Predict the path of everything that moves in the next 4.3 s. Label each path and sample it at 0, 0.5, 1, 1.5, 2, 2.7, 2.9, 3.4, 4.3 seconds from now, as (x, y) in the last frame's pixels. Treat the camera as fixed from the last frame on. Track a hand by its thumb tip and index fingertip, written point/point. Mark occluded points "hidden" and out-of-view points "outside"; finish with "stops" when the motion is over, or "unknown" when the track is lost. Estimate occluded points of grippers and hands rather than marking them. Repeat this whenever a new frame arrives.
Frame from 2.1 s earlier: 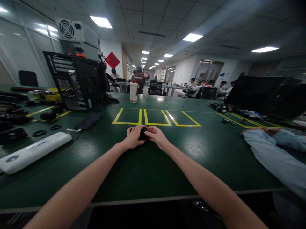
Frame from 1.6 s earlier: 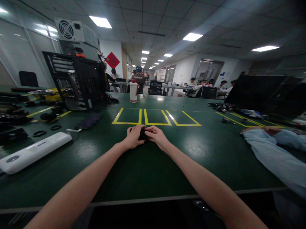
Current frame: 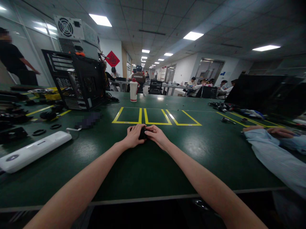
small round black plastic part: (142, 134) (142, 133) (143, 133) (143, 133) (142, 133) (142, 134) (142, 133) (142, 132) (153, 130)
left hand: (144, 140)/(146, 127) (144, 140)/(146, 127) (144, 140)/(146, 127) (144, 140)/(146, 127) (144, 140)/(146, 127) (144, 140)/(146, 127) (145, 140)/(146, 127) (146, 137)/(145, 127) (156, 135)/(155, 125)
right hand: (146, 133)/(147, 129) (145, 137)/(147, 129) (146, 136)/(147, 129) (146, 134)/(146, 129) (145, 132)/(146, 129) (146, 137)/(146, 131) (146, 137)/(146, 129) (147, 138)/(149, 130) (156, 138)/(156, 131)

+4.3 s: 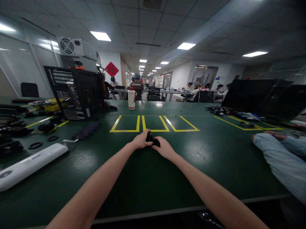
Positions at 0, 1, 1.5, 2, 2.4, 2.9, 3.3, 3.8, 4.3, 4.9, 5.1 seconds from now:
small round black plastic part: (150, 138) (41, 205) (88, 178) (117, 161) (133, 151) (141, 137) (141, 135) (138, 146) (137, 151) stops
left hand: (152, 144)/(151, 133) (60, 213)/(71, 188) unknown
right hand: (153, 147)/(153, 139) outside/(116, 198) (169, 193)/(165, 186) (147, 193)/(142, 188) (138, 150)/(137, 148) (146, 138)/(146, 136) (146, 137)/(144, 129) (145, 150)/(142, 141) (144, 152)/(142, 142) (143, 152)/(141, 144) (142, 153)/(140, 144)

